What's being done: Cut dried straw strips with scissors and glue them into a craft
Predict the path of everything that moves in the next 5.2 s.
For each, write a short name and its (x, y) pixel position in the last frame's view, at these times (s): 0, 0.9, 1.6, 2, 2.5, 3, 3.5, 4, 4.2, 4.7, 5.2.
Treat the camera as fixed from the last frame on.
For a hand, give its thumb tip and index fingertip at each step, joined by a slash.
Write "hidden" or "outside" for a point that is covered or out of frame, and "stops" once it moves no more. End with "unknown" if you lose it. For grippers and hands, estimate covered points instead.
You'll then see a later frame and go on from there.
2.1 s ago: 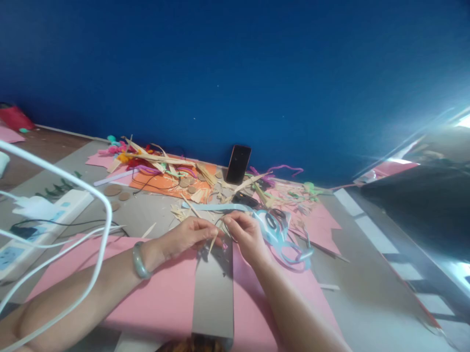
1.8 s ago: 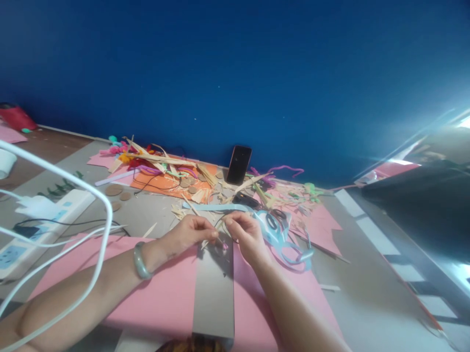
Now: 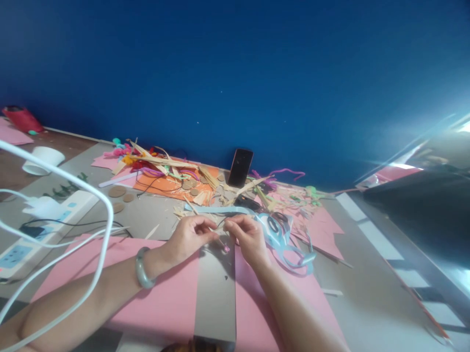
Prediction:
left hand: (221, 234)/(216, 229) (223, 234)/(220, 245) (223, 238)/(218, 242) (213, 216)/(217, 219) (219, 231)/(219, 235) (220, 232)/(216, 234) (220, 233)/(216, 231) (219, 230)/(214, 231) (219, 230)/(218, 223) (218, 224)/(213, 226) (217, 225)/(214, 229)
right hand: (226, 221)/(229, 227) (229, 216)/(241, 233) (227, 217)/(234, 229) (219, 228)/(219, 232) (224, 225)/(223, 230) (220, 226)/(224, 234) (221, 224)/(223, 235) (221, 226)/(224, 233) (221, 226)/(222, 233) (217, 226)/(217, 232) (218, 230)/(219, 230)

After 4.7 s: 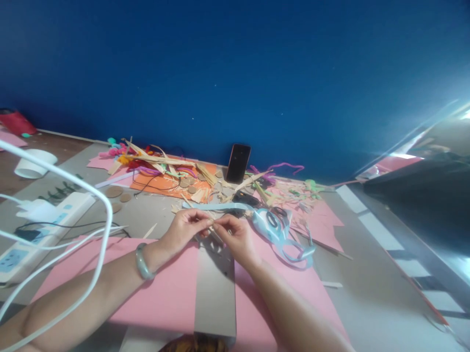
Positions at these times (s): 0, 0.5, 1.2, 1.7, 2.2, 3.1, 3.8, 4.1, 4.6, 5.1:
left hand: (214, 221)/(211, 223) (214, 222)/(211, 226) (212, 216)/(206, 224) (206, 210)/(213, 213) (214, 222)/(211, 229) (212, 220)/(212, 230) (215, 228)/(217, 226) (212, 218)/(212, 221) (212, 218)/(210, 224) (218, 230)/(211, 238)
right hand: (214, 223)/(215, 229) (215, 227)/(216, 227) (226, 219)/(224, 223) (224, 222)/(223, 227) (225, 219)/(225, 224) (227, 217)/(228, 221) (228, 216)/(229, 220) (220, 221)/(221, 225) (213, 228)/(215, 235) (220, 227)/(218, 229)

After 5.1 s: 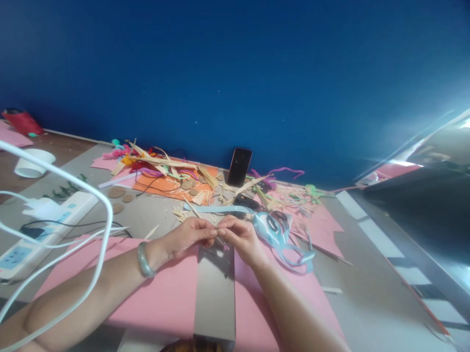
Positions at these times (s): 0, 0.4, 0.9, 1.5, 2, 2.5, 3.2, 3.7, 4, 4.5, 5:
black string: (224, 217) (222, 218) (223, 217) (222, 220) (223, 218) (221, 220) (224, 218) (225, 218) (222, 221) (220, 223) (218, 226)
left hand: (219, 232)/(212, 240) (217, 227)/(218, 237) (218, 229)/(215, 238) (220, 235)/(217, 241) (219, 235)/(215, 239) (219, 232)/(212, 235) (221, 232)/(216, 241) (218, 228)/(214, 241) (218, 228)/(214, 242) (205, 211)/(208, 226) (211, 219)/(208, 225)
right hand: (221, 229)/(219, 231) (220, 224)/(223, 230) (227, 219)/(221, 223) (221, 224)/(223, 230) (222, 225)/(220, 227) (223, 222)/(220, 225) (219, 226)/(223, 233) (230, 214)/(222, 227) (222, 223)/(222, 229) (226, 217)/(228, 227) (217, 222)/(220, 229)

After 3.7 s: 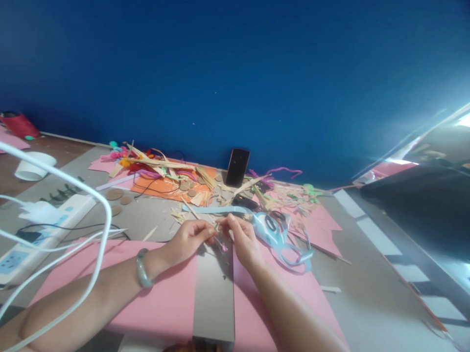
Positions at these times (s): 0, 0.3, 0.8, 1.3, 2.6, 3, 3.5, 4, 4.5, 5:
black string: (222, 219) (220, 221) (218, 224) (216, 226) (228, 230) stops
black-handled scissors: (275, 223) (275, 223) (275, 223) (275, 223) (271, 218) (270, 218) (252, 211) (228, 220) (223, 224) (222, 225)
left hand: (216, 229)/(212, 241) (216, 229)/(212, 243) (203, 212)/(207, 226) (209, 220)/(206, 226) (212, 220)/(209, 225) (212, 220)/(210, 226) (209, 215)/(209, 224) (206, 214)/(207, 219) (207, 217)/(207, 220) (208, 220)/(207, 224)
right hand: (227, 215)/(220, 227) (219, 224)/(220, 229) (224, 218)/(226, 227) (215, 223)/(219, 230) (269, 209)/(270, 215) (275, 221)/(273, 222) (251, 212)/(252, 213) (232, 226)/(233, 227) (228, 233)/(232, 225) (230, 234)/(232, 228)

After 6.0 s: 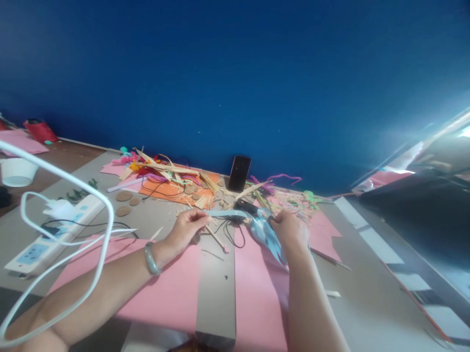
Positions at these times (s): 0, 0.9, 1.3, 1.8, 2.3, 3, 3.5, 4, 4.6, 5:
left hand: (212, 219)/(209, 221) (210, 216)/(207, 220) (217, 224)/(211, 225) (216, 225)/(215, 232) (205, 206)/(206, 214) (178, 230)/(180, 227) (195, 225)/(195, 230) (202, 217)/(201, 220) (210, 226)/(214, 222) (213, 229)/(215, 228)
right hand: (272, 220)/(275, 225) (272, 227)/(275, 227) (234, 223)/(240, 217) (221, 228)/(221, 234) (226, 222)/(227, 228) (192, 278)/(184, 279) (195, 283)/(190, 290) (195, 274)/(196, 278) (215, 233)/(222, 236) (216, 230)/(224, 236)

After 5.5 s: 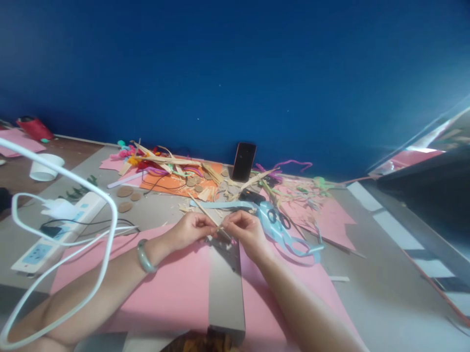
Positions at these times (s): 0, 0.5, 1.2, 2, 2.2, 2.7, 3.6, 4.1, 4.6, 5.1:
left hand: (219, 230)/(216, 233) (219, 227)/(215, 233) (215, 229)/(217, 235) (216, 222)/(214, 229) (215, 220)/(214, 227) (216, 224)/(213, 230) (217, 226)/(215, 231) (217, 229)/(216, 231) (217, 224)/(214, 230) (212, 226)/(215, 229)
right hand: (223, 222)/(231, 227) (219, 227)/(226, 232) (217, 226)/(226, 230) (226, 213)/(223, 222) (222, 218)/(225, 220) (220, 222)/(223, 223) (217, 223)/(222, 227) (216, 223)/(223, 231) (214, 225)/(220, 227) (218, 220)/(223, 228)

